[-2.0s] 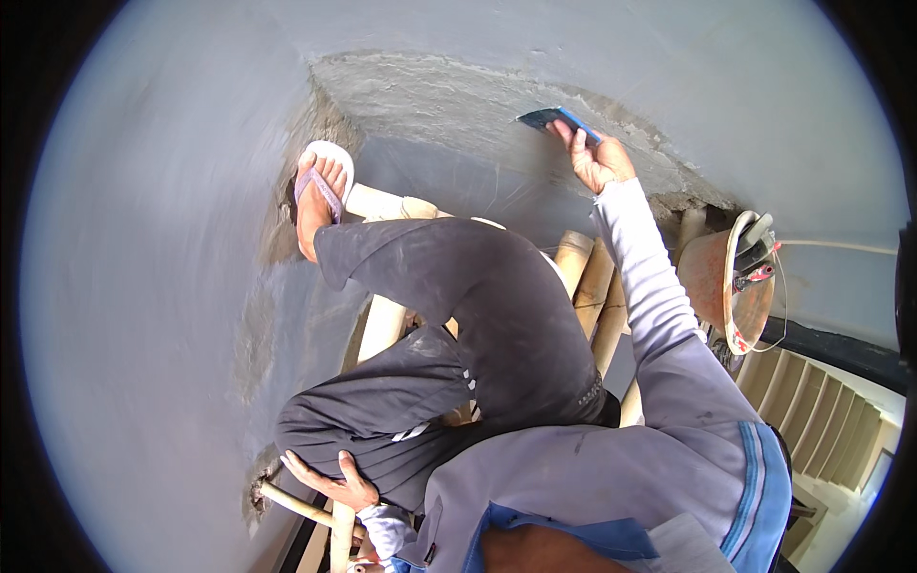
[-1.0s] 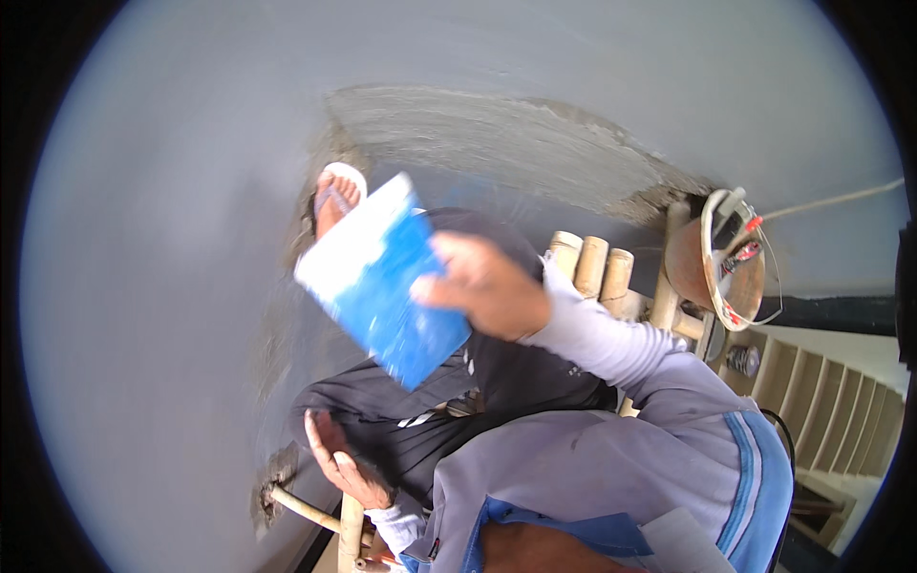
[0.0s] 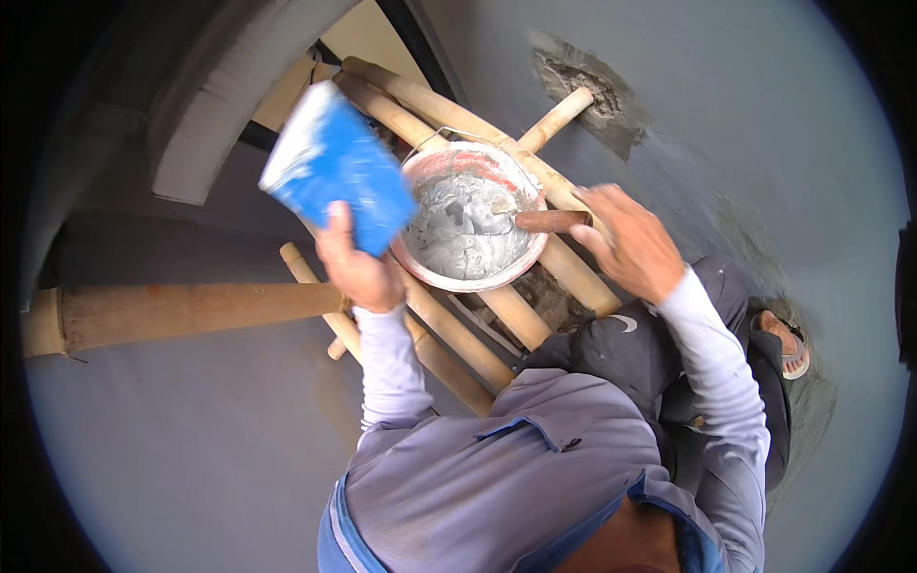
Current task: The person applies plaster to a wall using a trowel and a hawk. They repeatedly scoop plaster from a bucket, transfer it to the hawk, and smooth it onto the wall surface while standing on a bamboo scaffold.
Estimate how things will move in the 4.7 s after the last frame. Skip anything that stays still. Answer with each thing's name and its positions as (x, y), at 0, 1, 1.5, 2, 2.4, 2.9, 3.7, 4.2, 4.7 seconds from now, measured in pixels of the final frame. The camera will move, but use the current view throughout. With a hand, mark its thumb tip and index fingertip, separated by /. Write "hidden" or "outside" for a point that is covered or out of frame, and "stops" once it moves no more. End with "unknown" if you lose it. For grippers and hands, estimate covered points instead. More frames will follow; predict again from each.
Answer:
blue plastic plaster scraper: (338, 169) (358, 176) (362, 170) (338, 178) (384, 224) (435, 271) (425, 269) (396, 250) (424, 250)
metal trowel with wooden handle: (509, 219) (503, 210) (503, 231) (507, 222) (566, 185) (572, 211) (572, 213) (581, 208) (559, 186)
left hand: (330, 213)/(344, 194) (365, 194)/(371, 185) (372, 191)/(380, 185) (344, 199)/(353, 191) (365, 241)/(376, 221) (392, 284)/(419, 242) (385, 285)/(407, 240) (373, 271)/(388, 233) (393, 261)/(412, 229)
right hand: (583, 232)/(586, 200) (536, 239)/(537, 224) (542, 256)/(525, 241) (579, 253)/(560, 231) (629, 286)/(626, 230) (637, 280)/(631, 247) (631, 277)/(620, 244) (644, 280)/(634, 244) (628, 252)/(614, 215)

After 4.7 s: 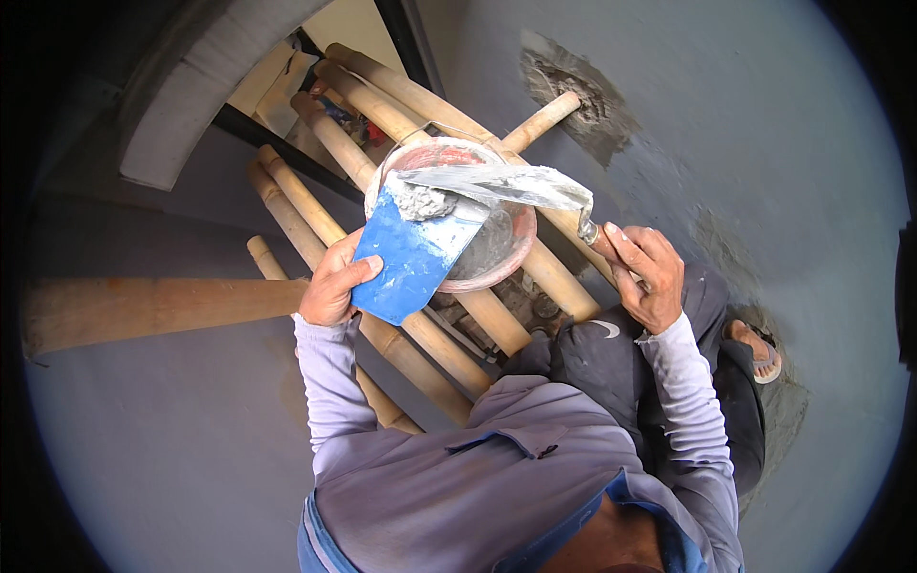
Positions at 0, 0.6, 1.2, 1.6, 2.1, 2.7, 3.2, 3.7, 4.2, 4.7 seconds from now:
blue plastic plaster scraper: (413, 251) (353, 216) (380, 203) (549, 218) (779, 418) (710, 431) (720, 398) (729, 399) (733, 426) (724, 424)
metal trowel with wooden handle: (556, 192) (564, 213) (490, 230) (510, 238) (538, 250) (573, 267) stops
left hand: (380, 261)/(399, 227) (323, 242)/(337, 205) (348, 228)/(359, 188) (496, 236)/(514, 184) (774, 413)/(781, 386) (692, 301)/(706, 270) (693, 302)/(707, 269) (690, 301)/(706, 268) (685, 297)/(705, 268) (685, 296)/(702, 265)
right hand: (621, 262)/(613, 225) (624, 291)/(612, 253) (523, 234)/(535, 226) (641, 279)/(618, 229) (779, 441)/(785, 419) (714, 436)/(715, 431) (724, 403)/(725, 396) (729, 410)/(727, 407) (733, 435)/(734, 427) (725, 433)/(726, 428)

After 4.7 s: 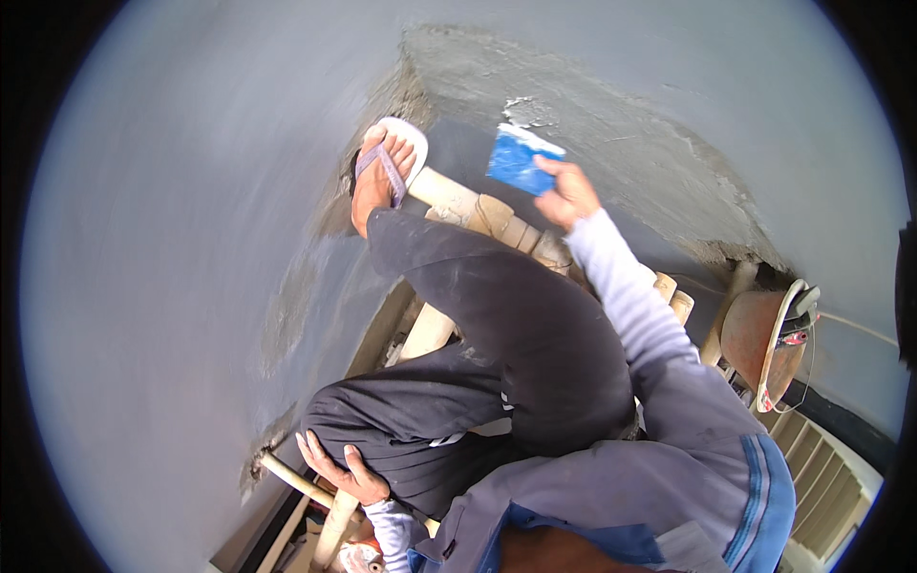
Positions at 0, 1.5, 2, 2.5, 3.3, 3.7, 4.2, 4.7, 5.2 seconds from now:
blue plastic plaster scraper: (523, 159) (589, 87) (492, 139) (518, 117) (528, 176) (492, 151) (516, 131) (498, 159) (510, 139)
right hand: (536, 155)/(529, 149) (610, 95)/(590, 83) (506, 129)/(498, 124) (533, 112)/(525, 106) (539, 172)/(528, 163) (502, 149)/(499, 143) (534, 132)/(529, 128) (505, 153)/(503, 152) (518, 136)/(514, 132)

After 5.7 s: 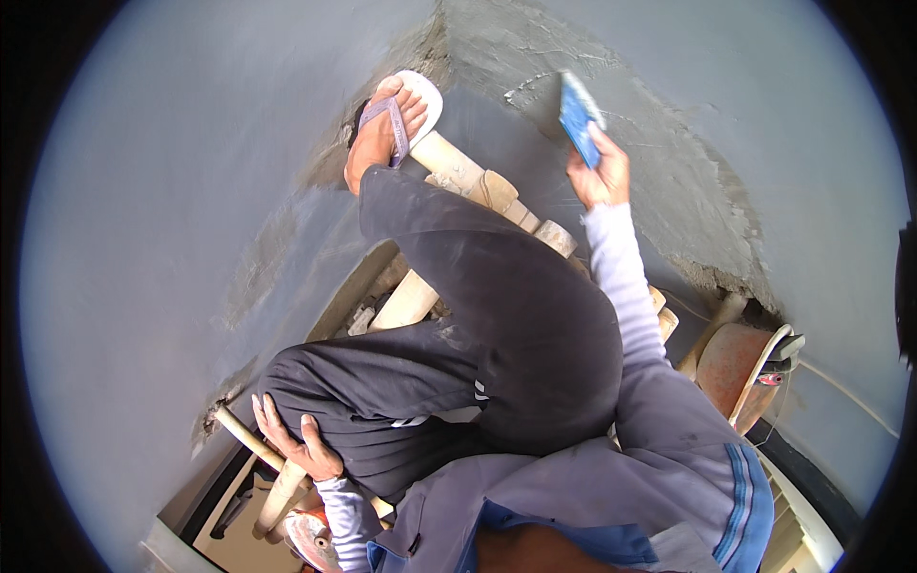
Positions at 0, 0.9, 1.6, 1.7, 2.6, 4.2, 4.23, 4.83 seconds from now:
blue plastic plaster scraper: (580, 117) (511, 125) (527, 111) (533, 109) (529, 141) (508, 137) (510, 135) (550, 126)
right hand: (593, 128)/(587, 119) (521, 124)/(517, 122) (536, 112)/(534, 105) (544, 111)/(542, 103) (538, 141)/(536, 137) (518, 134)/(515, 130) (519, 133)/(516, 129) (563, 127)/(561, 122)

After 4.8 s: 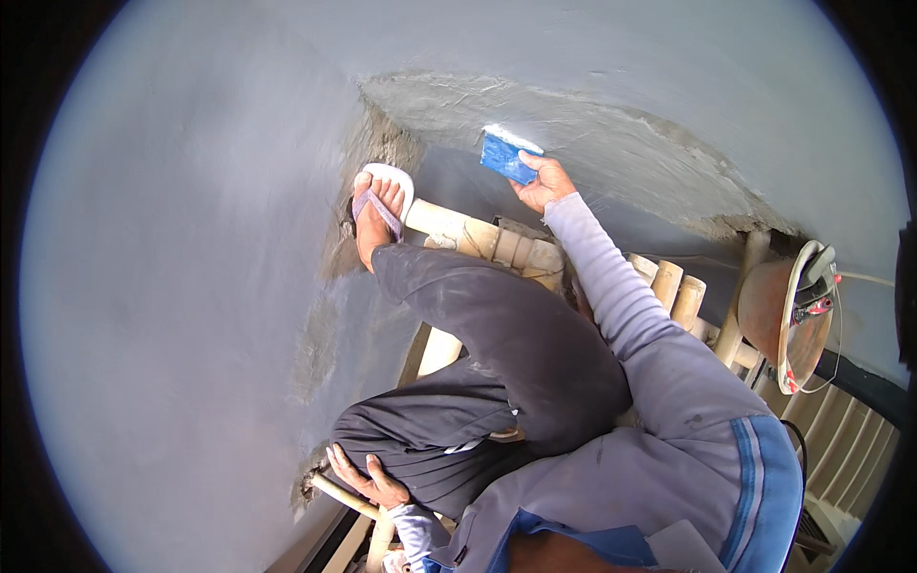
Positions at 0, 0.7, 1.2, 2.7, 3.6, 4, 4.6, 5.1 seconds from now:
blue plastic plaster scraper: (510, 155) (542, 190) (524, 176) (456, 171) (457, 153) (453, 144) (454, 126) (514, 118)
right hand: (520, 151)/(520, 146) (551, 185)/(545, 177) (531, 172)/(530, 168) (464, 164)/(462, 162) (466, 149)/(467, 146) (465, 139)/(465, 135) (470, 122)/(469, 116) (519, 126)/(505, 117)

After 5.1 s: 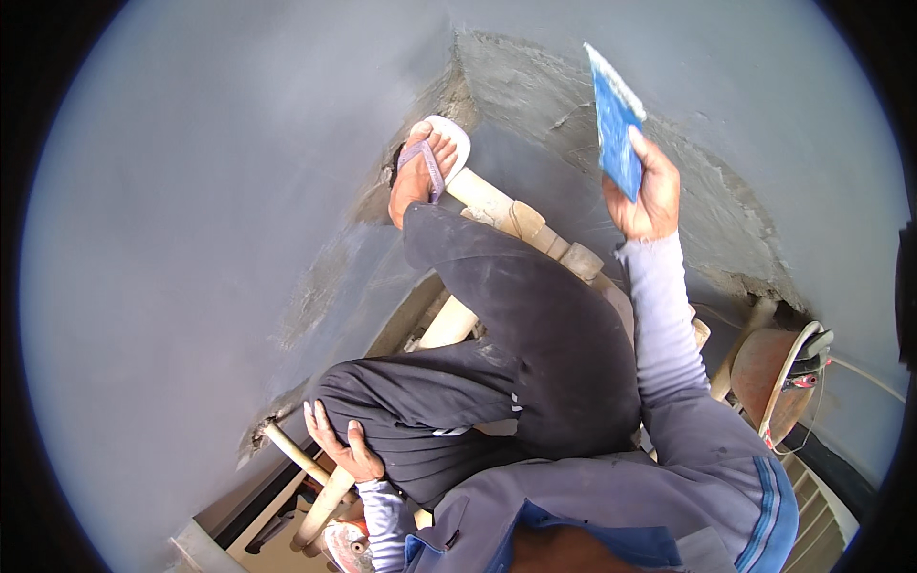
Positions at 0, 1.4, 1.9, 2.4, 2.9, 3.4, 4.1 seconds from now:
blue plastic plaster scraper: (616, 122) (601, 139) (537, 155) (558, 143) (641, 166) (550, 179) (614, 167)
right hand: (620, 131)/(606, 118) (610, 150)/(601, 140) (544, 155)/(541, 153) (572, 143)/(569, 138) (652, 176)/(641, 158) (559, 178)/(555, 174) (624, 178)/(617, 160)

